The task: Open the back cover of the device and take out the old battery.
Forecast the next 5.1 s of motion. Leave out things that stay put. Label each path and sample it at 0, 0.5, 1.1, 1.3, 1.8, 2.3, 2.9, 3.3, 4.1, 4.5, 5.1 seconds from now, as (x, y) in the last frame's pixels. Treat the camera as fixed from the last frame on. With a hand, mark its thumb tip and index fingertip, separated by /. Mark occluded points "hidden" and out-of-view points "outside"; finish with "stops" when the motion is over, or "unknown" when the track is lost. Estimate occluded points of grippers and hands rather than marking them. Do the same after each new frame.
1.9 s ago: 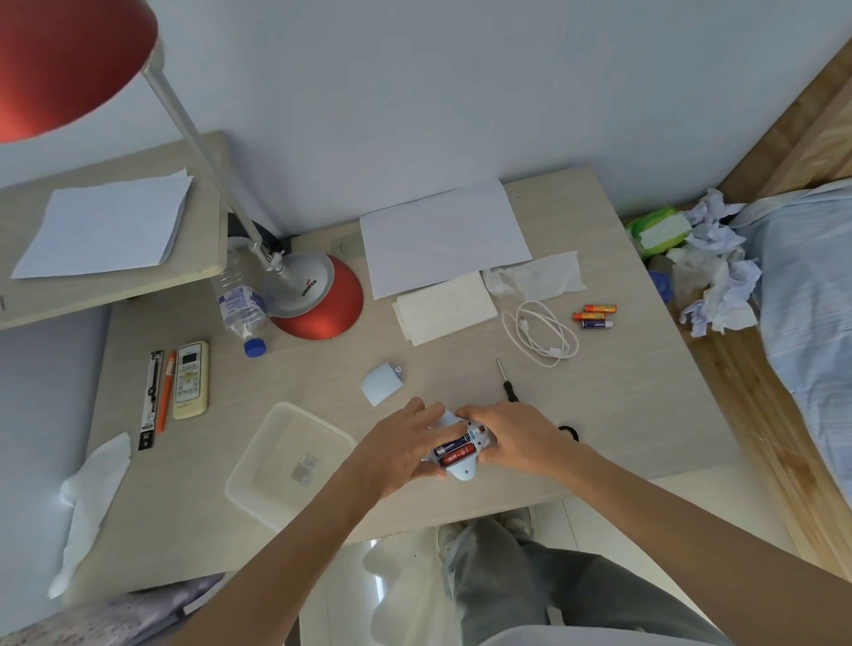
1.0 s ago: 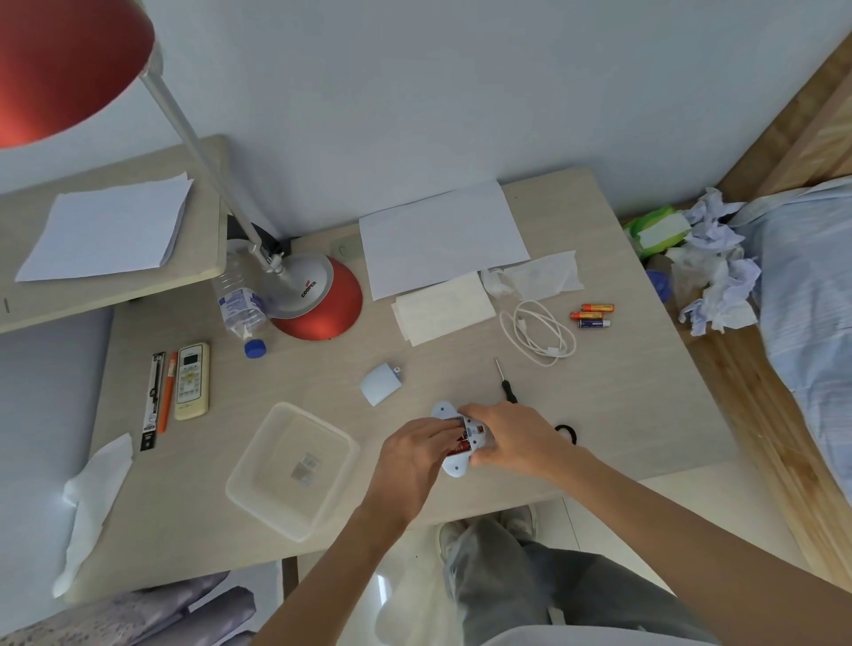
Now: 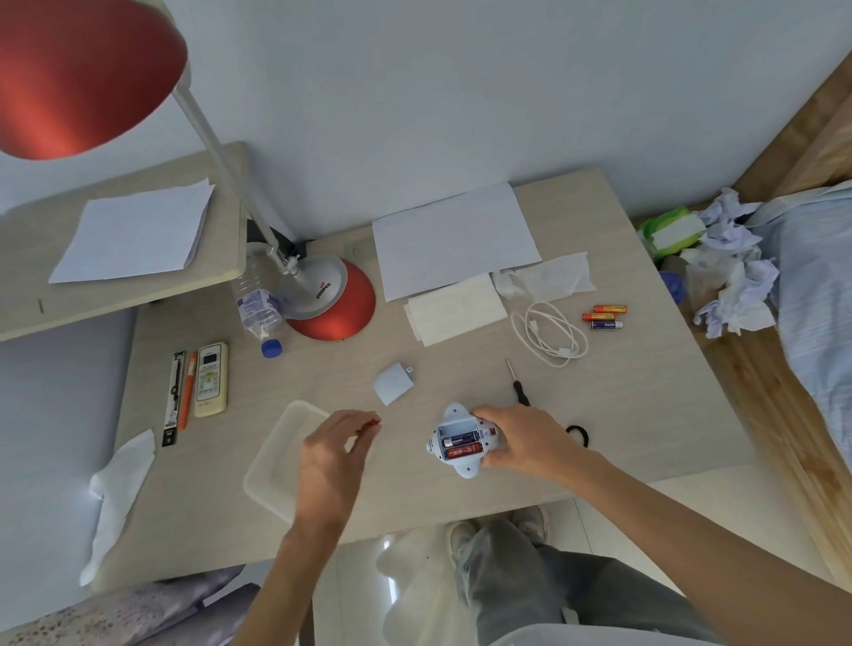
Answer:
red battery: (373, 424) (320, 450) (298, 438) stops
left hand: (373, 430)/(373, 420) (322, 457)/(327, 450) (414, 428)/(400, 394) (454, 456)/(455, 406) (449, 463)/(472, 431) (455, 463)/(479, 427) (456, 464)/(472, 420) (470, 463)/(463, 413) stops
right hand: (479, 454)/(473, 413) (478, 455)/(473, 413) (479, 456)/(475, 413) (477, 456)/(472, 413) (476, 454)/(473, 413) (475, 456)/(473, 413) (479, 454)/(474, 415) (490, 458)/(475, 407) (506, 459)/(476, 421) stops

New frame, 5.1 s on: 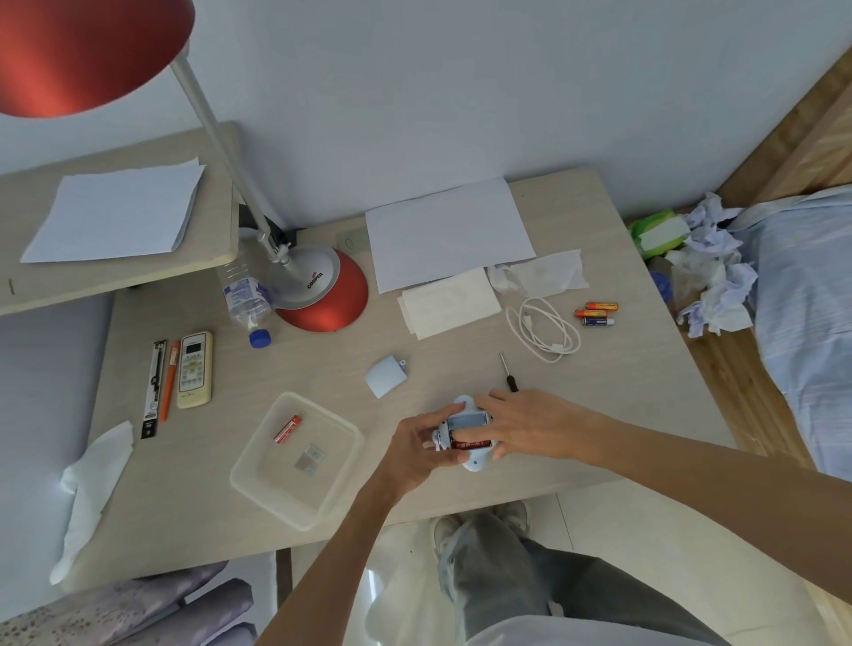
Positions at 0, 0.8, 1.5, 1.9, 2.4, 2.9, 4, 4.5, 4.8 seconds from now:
dark blue battery: hidden (470, 433) (475, 431) (474, 432) (453, 419) (315, 444) (316, 459) stops
left hand: (468, 453)/(462, 407) (460, 437)/(465, 418) (465, 452)/(469, 434) (466, 450)/(464, 436) (440, 422)/(443, 412) (316, 456)/(316, 443) (459, 465)/(470, 421) (456, 460)/(486, 429) (454, 462)/(486, 434)
right hand: (499, 452)/(464, 423) (484, 450)/(475, 407) (484, 446)/(477, 403) (482, 447)/(475, 405) stops

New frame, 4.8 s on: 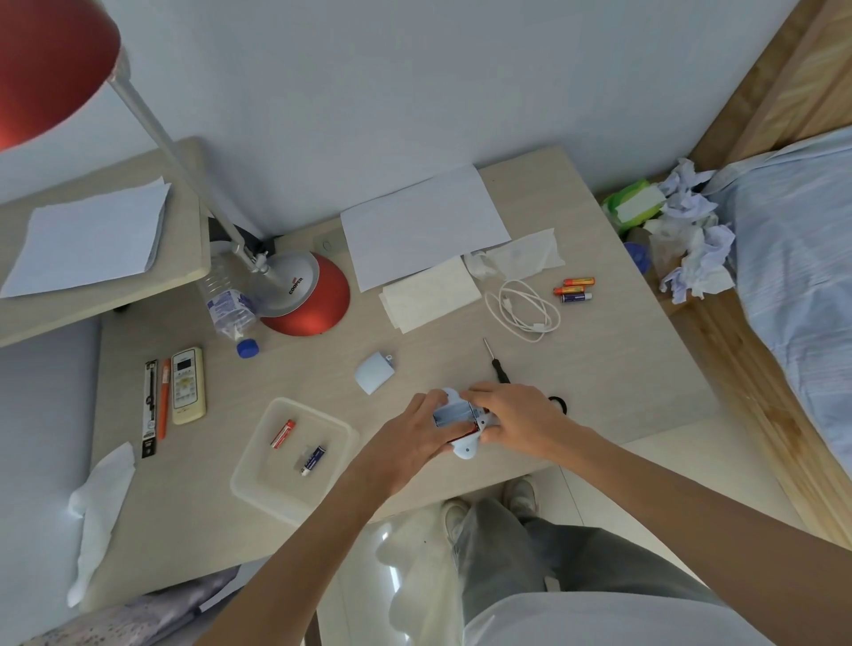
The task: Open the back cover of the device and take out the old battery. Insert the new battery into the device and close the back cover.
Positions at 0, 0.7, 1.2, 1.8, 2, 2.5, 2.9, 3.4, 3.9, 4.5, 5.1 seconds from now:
red battery: (466, 433) hidden hidden hidden (461, 437) (459, 432) (445, 427) (427, 421) (408, 415) (313, 459) hidden
left hand: (448, 448)/(476, 418) (449, 450)/(475, 419) (447, 448)/(471, 419) (452, 446)/(475, 419) (452, 447)/(474, 418) (460, 443)/(461, 408) (465, 443)/(468, 431) (471, 445)/(475, 434) (402, 420)/(404, 414) (315, 462)/(314, 456) (350, 387)/(343, 379)
right hand: (475, 429)/(462, 396) (475, 430)/(463, 397) (475, 428)/(463, 396) (475, 430)/(465, 400) (475, 428)/(465, 400) (472, 431)/(461, 393) (474, 431)/(462, 393) (475, 429)/(464, 397) (477, 431)/(462, 390) (477, 434)/(463, 392) (485, 444)/(475, 407)

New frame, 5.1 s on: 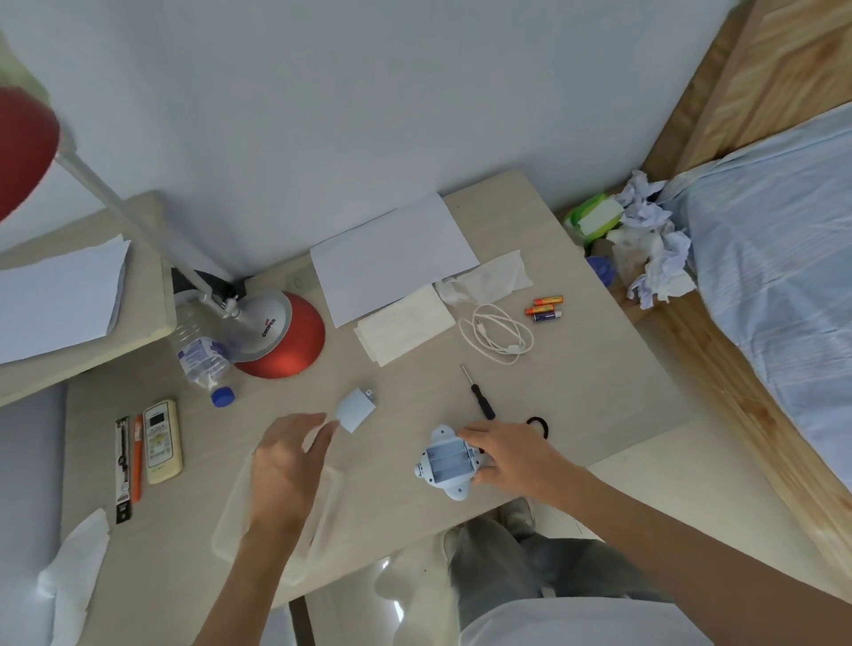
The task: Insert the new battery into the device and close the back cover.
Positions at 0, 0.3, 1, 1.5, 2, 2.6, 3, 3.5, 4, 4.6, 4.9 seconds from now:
orange battery: (549, 300) (549, 300) (547, 302) (543, 298) (428, 416) (433, 454) (432, 451) (445, 448) stops
left hand: (331, 430)/(323, 422) (473, 317)/(472, 308) (545, 304)/(549, 304) (537, 301)/(545, 299) (430, 420)/(440, 412) (435, 455)/(443, 447) (438, 457)/(440, 444) (452, 452)/(460, 443) (455, 449)/(453, 442) (458, 456)/(457, 446) (459, 454)/(450, 440)
right hand: (472, 472)/(459, 435) (487, 478)/(477, 446) (493, 478)/(484, 445) (491, 475)/(480, 438) (474, 474)/(463, 439) (469, 480)/(457, 440) (471, 479)/(457, 438) (469, 480)/(458, 437) (467, 480)/(460, 442) (467, 480)/(459, 449) (467, 480)/(456, 441)

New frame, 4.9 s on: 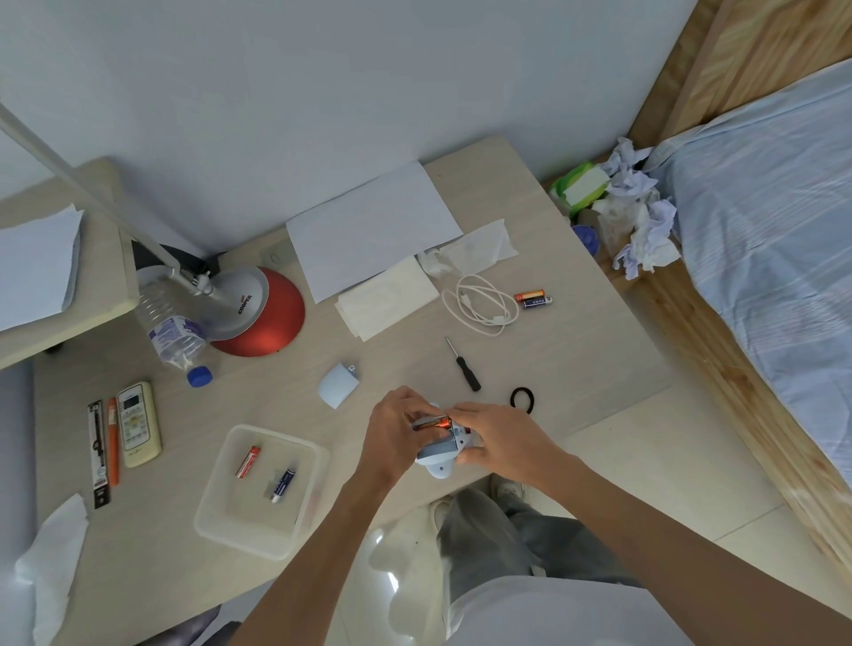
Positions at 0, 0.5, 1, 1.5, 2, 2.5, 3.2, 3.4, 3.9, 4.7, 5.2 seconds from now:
orange battery: (530, 294) (530, 294) (530, 294) (530, 294) (535, 294) (523, 292) (417, 430) (425, 436) (438, 443) (450, 441) (449, 444)
left hand: (445, 427)/(436, 413) (439, 421)/(429, 406) (439, 426)/(430, 408) (497, 312)/(494, 291) (513, 298)/(524, 303) (522, 302)/(520, 289) (427, 436)/(430, 424) (434, 440)/(437, 427) (454, 445)/(447, 430) (451, 451)/(450, 442) (494, 349)/(494, 336)
right hand: (453, 452)/(442, 414) (456, 453)/(448, 420) (456, 456)/(447, 421) (459, 452)/(456, 425) (463, 448)/(455, 416) (459, 449)/(452, 413) (459, 451)/(446, 413) (462, 451)/(449, 416) (460, 456)/(450, 419) (458, 455)/(452, 419) (464, 458)/(458, 426)

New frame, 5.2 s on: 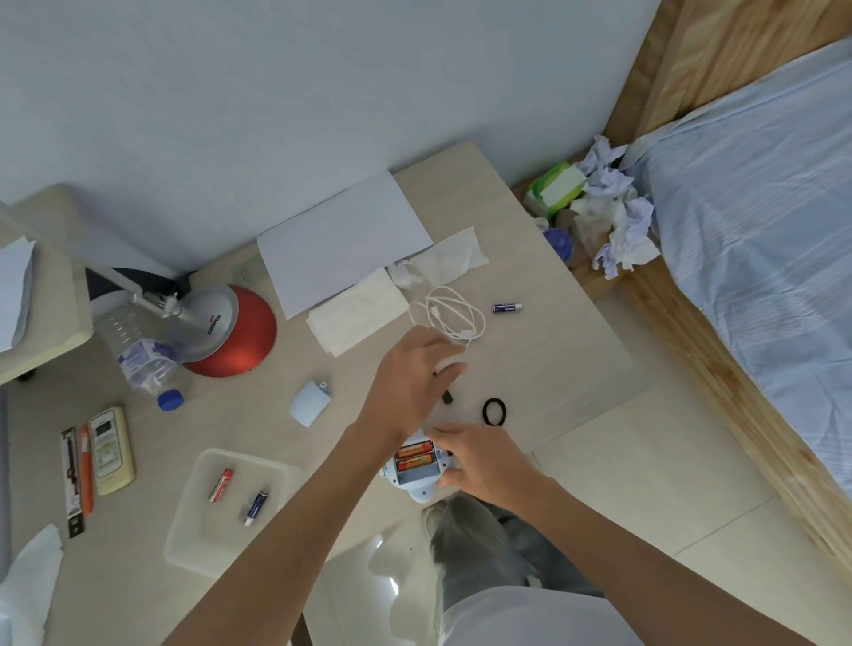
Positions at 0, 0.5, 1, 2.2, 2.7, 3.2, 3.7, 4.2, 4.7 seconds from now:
dark blue battery: (507, 308) (515, 308) (517, 309) (410, 471) (416, 473) (423, 474) (423, 474) (421, 478) (414, 475)
left hand: (459, 364)/(459, 350) (509, 311)/(516, 313) (514, 314)/(523, 313) (430, 474)/(428, 466) (424, 469)/(432, 464) (427, 474)/(432, 465) (422, 484)/(430, 475) (411, 468)/(416, 453) (325, 415)/(300, 378)
right hand: (436, 473)/(430, 440) (438, 471)/(432, 439) (432, 477)/(429, 437) (438, 471)/(432, 450) (438, 469)/(430, 447) (434, 473)/(426, 444) (435, 473)/(426, 443) (435, 470)/(427, 446) (429, 469)/(415, 432)

